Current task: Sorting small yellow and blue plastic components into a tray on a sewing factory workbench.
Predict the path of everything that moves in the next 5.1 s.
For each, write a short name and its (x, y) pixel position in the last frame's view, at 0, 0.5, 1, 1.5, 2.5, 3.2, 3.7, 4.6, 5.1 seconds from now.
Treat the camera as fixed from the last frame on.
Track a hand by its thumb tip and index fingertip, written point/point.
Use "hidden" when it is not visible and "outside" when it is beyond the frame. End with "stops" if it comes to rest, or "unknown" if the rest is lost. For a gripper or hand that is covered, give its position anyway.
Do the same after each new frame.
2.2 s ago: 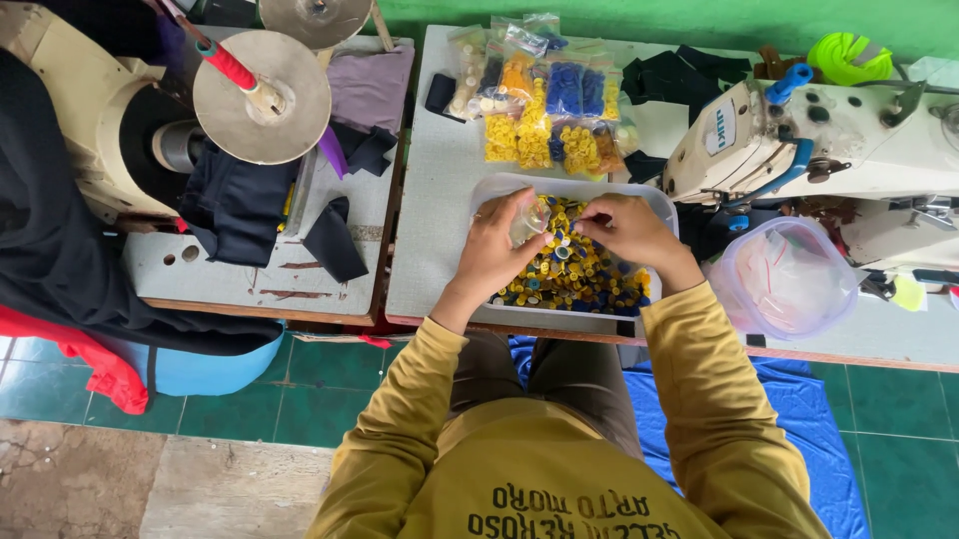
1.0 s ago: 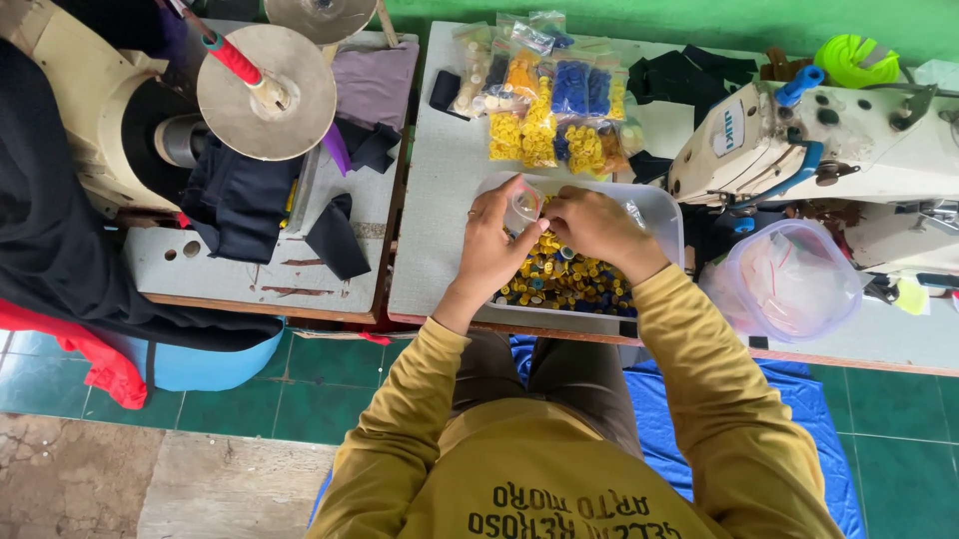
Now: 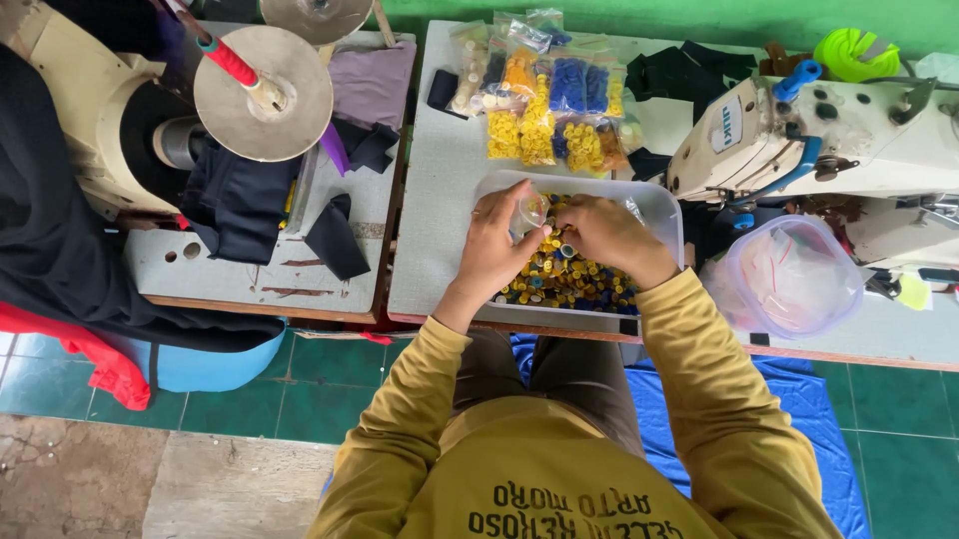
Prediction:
small blue button: hidden hidden hidden hidden hidden (554, 249) (567, 216) hidden hidden
right hand: (563, 233)/(557, 228) (569, 225)/(567, 223) (550, 209)/(543, 202) (562, 203)/(566, 206) (563, 255)/(560, 240) (557, 252)/(553, 248) (571, 216)/(566, 210) (578, 243)/(566, 232) (572, 235)/(560, 231)

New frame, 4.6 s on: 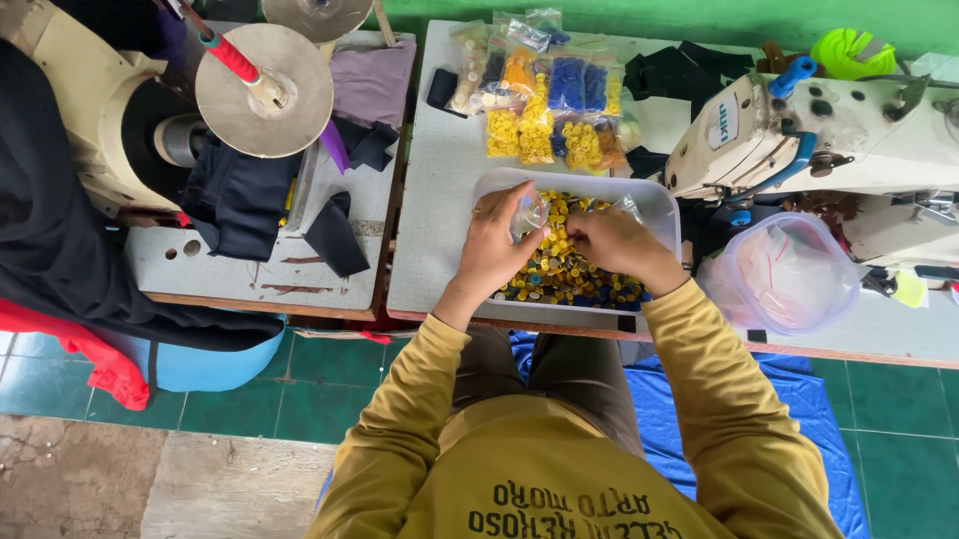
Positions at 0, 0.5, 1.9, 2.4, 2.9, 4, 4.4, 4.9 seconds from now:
small blue button: hidden (572, 235) (531, 209) (530, 210) (534, 213) hidden hidden hidden
small blue button: hidden hidden hidden hidden hidden (566, 231) (540, 209) hidden
right hand: (576, 241)/(565, 230) (570, 233)/(558, 228) (584, 243)/(578, 244) (577, 224)/(574, 221) (555, 215)/(563, 211) (565, 231)/(565, 229) (545, 206)/(551, 206) (602, 234)/(600, 234)

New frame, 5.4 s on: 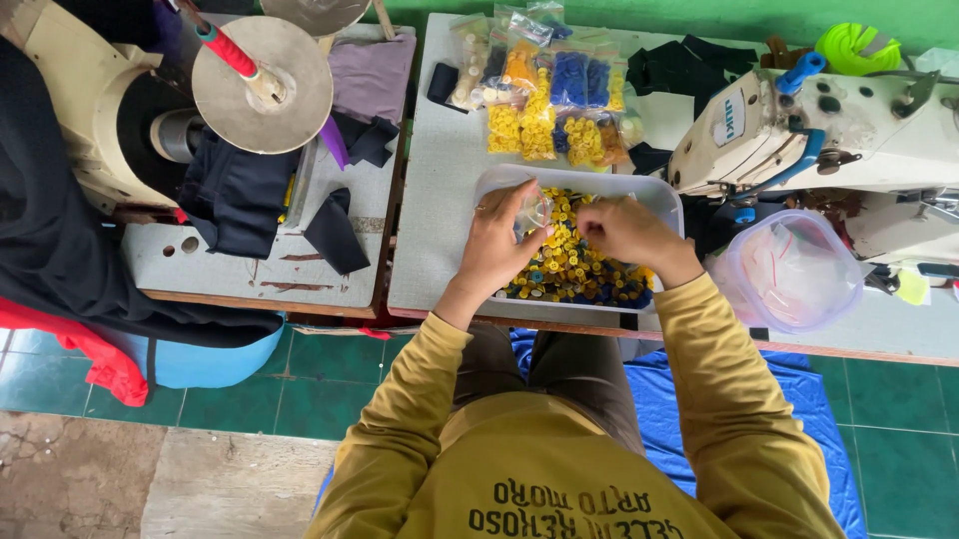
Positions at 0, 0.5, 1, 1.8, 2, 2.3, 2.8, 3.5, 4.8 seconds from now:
small blue button: hidden hidden hidden hidden (571, 207) (540, 209) hidden hidden hidden
left hand: (548, 229)/(536, 182) (549, 228)/(537, 181) (548, 229)/(536, 182) (549, 229)/(537, 182) (549, 231)/(538, 186) (547, 228)/(535, 184) (540, 215)/(518, 171) (541, 217)/(520, 173) (546, 226)/(529, 180)
right hand: (585, 229)/(580, 234) (578, 228)/(569, 230) (585, 233)/(580, 236) (587, 227)/(580, 227) (576, 210)/(569, 207) (550, 208)/(531, 203) (532, 246)/(525, 242) (540, 250)/(530, 248) (577, 223)/(564, 219)

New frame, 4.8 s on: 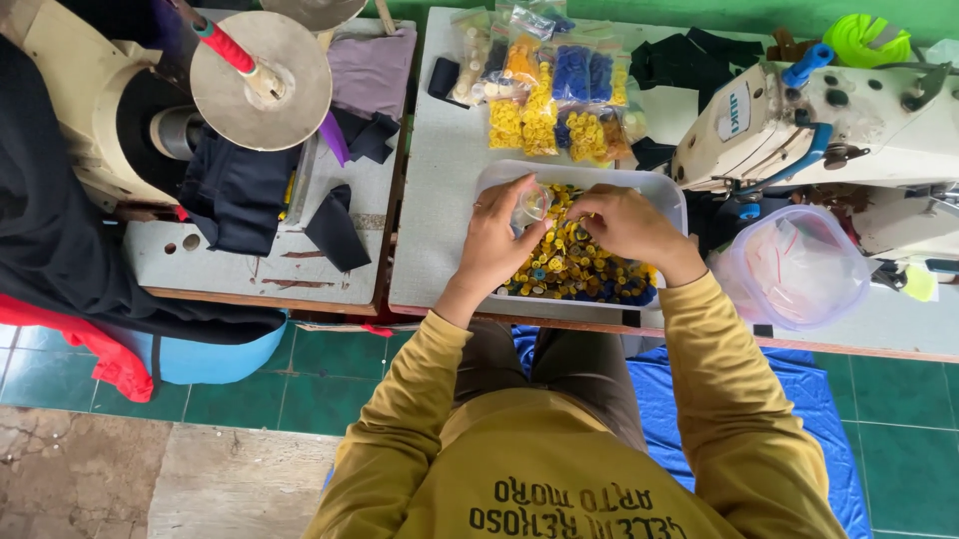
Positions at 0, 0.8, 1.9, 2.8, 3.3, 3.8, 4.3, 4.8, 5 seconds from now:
left hand: (549, 222)/(532, 176) (549, 223)/(531, 177) (546, 239)/(540, 195) (548, 238)/(536, 195) (542, 230)/(527, 188) (540, 227)/(522, 184) (541, 232)/(525, 189) (539, 226)/(517, 177) (537, 224)/(513, 178)
right hand: (580, 219)/(568, 215) (583, 226)/(575, 227) (578, 217)/(573, 214) (611, 302)/(596, 254) (569, 203)/(555, 185) (562, 229)/(556, 221) (561, 216)/(560, 204) (552, 197)/(541, 194) (542, 221)/(536, 213)

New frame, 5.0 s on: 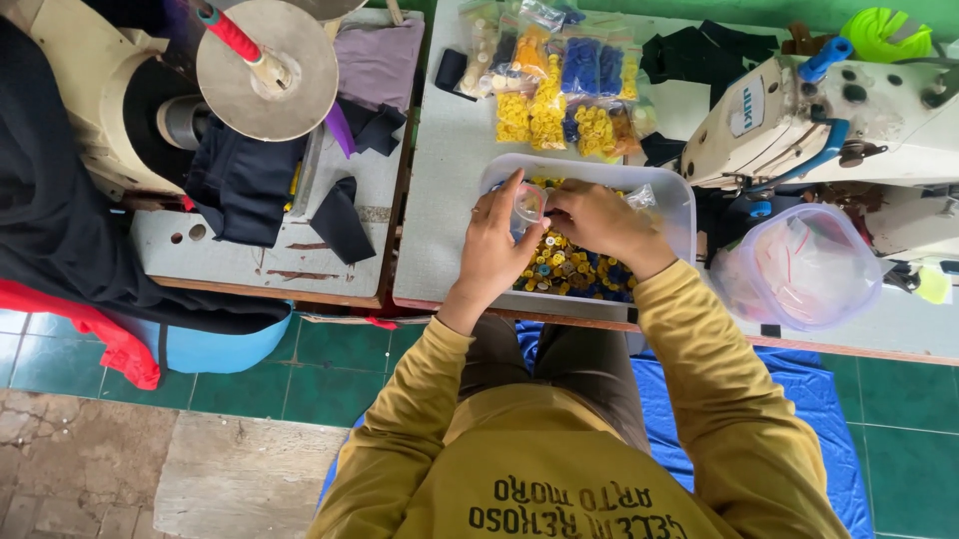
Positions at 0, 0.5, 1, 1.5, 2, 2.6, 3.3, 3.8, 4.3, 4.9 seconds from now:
right hand: (550, 217)/(544, 208) (538, 226)/(526, 227) (531, 235)/(524, 225) (565, 184)/(558, 180) (609, 229)/(601, 227) (610, 232)/(600, 225) (603, 240)/(593, 237) (556, 213)/(545, 217) (609, 248)/(603, 239) (601, 236)/(594, 239)

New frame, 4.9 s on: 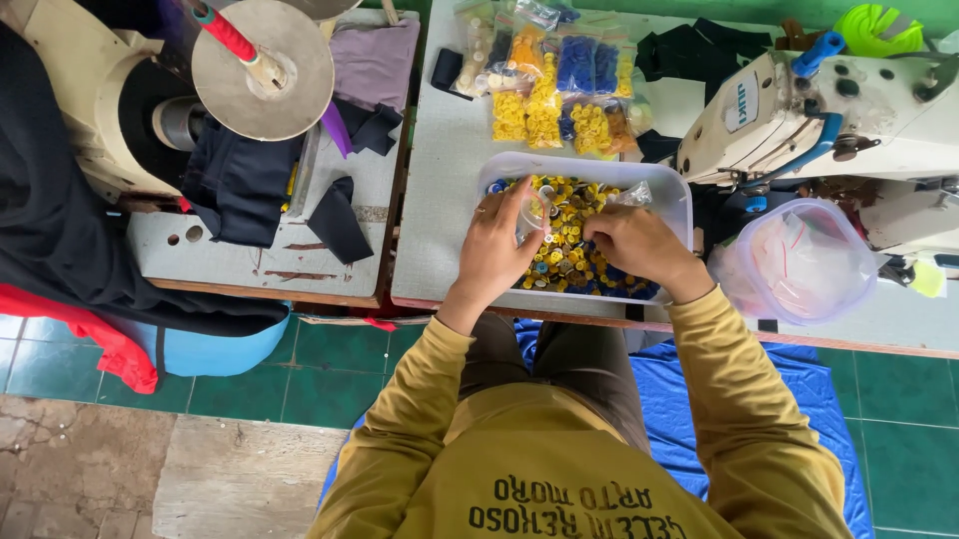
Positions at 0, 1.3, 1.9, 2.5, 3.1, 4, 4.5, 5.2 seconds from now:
small blue button: hidden hidden hidden hidden hidden hidden (580, 230) (552, 210)
right hand: (596, 234)/(590, 237) (602, 251)/(595, 239) (606, 244)/(599, 244) (576, 208)/(557, 203) (597, 241)/(600, 239) (607, 269)/(606, 263) (585, 230)/(577, 223) (553, 206)/(542, 203)

